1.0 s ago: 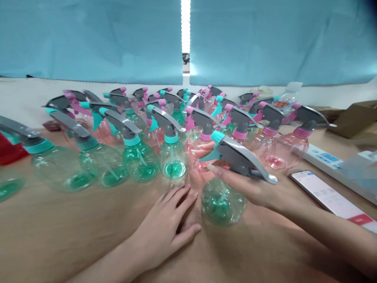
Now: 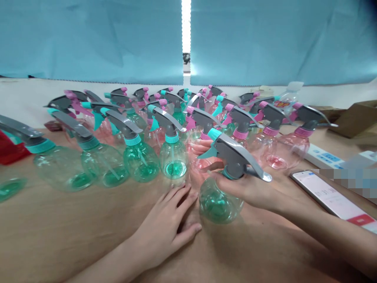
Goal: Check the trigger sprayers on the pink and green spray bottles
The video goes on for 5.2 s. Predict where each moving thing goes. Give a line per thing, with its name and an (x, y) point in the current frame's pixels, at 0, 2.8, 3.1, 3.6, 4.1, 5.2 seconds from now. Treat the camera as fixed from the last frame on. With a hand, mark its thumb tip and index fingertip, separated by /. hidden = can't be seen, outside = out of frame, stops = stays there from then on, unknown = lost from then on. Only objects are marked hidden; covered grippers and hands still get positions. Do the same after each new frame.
green spray bottle with teal collar: hidden (223, 185) (223, 185) (223, 187) (228, 211) outside
left hand: (198, 225)/(198, 195) (197, 224)/(198, 195) (196, 224)/(198, 196) (198, 221)/(199, 196) (195, 222)/(200, 206) outside

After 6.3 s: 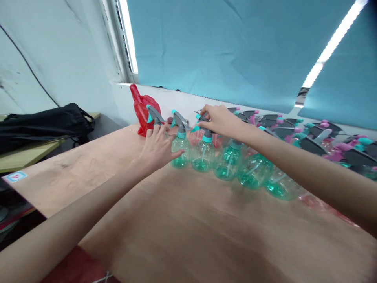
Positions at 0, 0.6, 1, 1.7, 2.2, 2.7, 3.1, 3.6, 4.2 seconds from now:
green spray bottle with teal collar: (204, 148) (203, 150) (236, 208) outside outside outside outside outside outside
left hand: (183, 150)/(177, 138) (182, 149)/(176, 137) (246, 243)/(232, 189) outside outside/(361, 216) (332, 246)/(323, 220) (327, 241)/(320, 215) (330, 241)/(321, 218) (331, 242)/(319, 218)
right hand: (198, 124)/(199, 117) (198, 126)/(198, 118) (245, 174)/(234, 158) outside outside outside outside outside outside/(374, 194)

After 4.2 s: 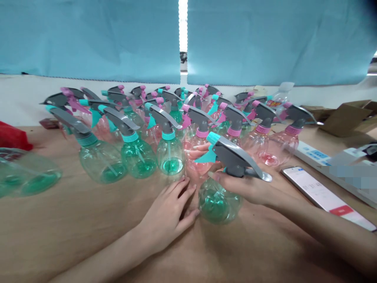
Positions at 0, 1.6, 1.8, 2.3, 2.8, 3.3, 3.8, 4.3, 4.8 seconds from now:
right hand: (211, 174)/(193, 165) (215, 176)/(204, 173) (217, 176)/(214, 184) (212, 176)/(200, 169) (214, 176)/(201, 161) (215, 176)/(200, 160) (217, 177)/(201, 162) (222, 179)/(212, 181) (222, 179)/(211, 175)

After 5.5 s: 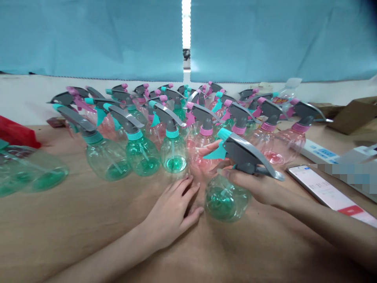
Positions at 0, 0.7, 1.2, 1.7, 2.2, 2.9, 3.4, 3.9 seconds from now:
green spray bottle with teal collar: (230, 186) (229, 187) (229, 187) (234, 189) (232, 185) (232, 185) (234, 187) (245, 199)
right hand: (222, 174)/(209, 159) (222, 173)/(211, 164) (221, 174)/(208, 166) (227, 174)/(223, 174) (219, 171)/(201, 145) (222, 171)/(203, 142) (225, 171)/(211, 168) (221, 167)/(197, 156)

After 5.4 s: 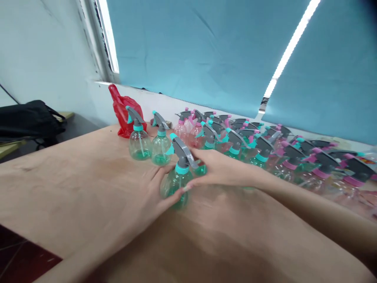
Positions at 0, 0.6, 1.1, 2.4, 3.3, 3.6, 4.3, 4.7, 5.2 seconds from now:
green spray bottle with teal collar: (177, 180) (179, 158) (182, 150) (186, 144) stops
green spray bottle with dark teal collar: (207, 142) (204, 154) (204, 155) hidden (314, 212) (312, 210) (314, 217) (310, 214) (310, 213)
left hand: (181, 186)/(177, 169) (184, 162)/(177, 150) (185, 154)/(179, 142) unknown
right hand: (187, 188)/(178, 163) (207, 127)/(211, 122) (202, 131)/(206, 128) (349, 249)/(299, 184) (329, 186)/(326, 179) (324, 185)/(319, 178) (325, 188)/(315, 190) (317, 188)/(303, 181) (316, 188)/(300, 175)

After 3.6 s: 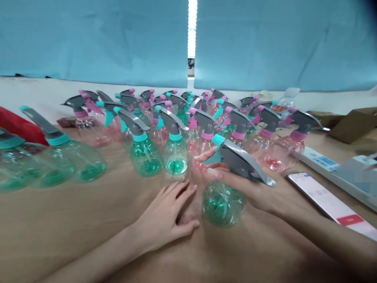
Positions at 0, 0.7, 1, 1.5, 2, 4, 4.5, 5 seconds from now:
left hand: (196, 223)/(197, 189) (197, 221)/(197, 191) (196, 219)/(197, 191) (194, 215)/(196, 191) stops
right hand: (209, 172)/(206, 163) (215, 172)/(213, 174) (210, 173)/(202, 166) (211, 173)/(199, 159) (211, 171)/(205, 169) unknown

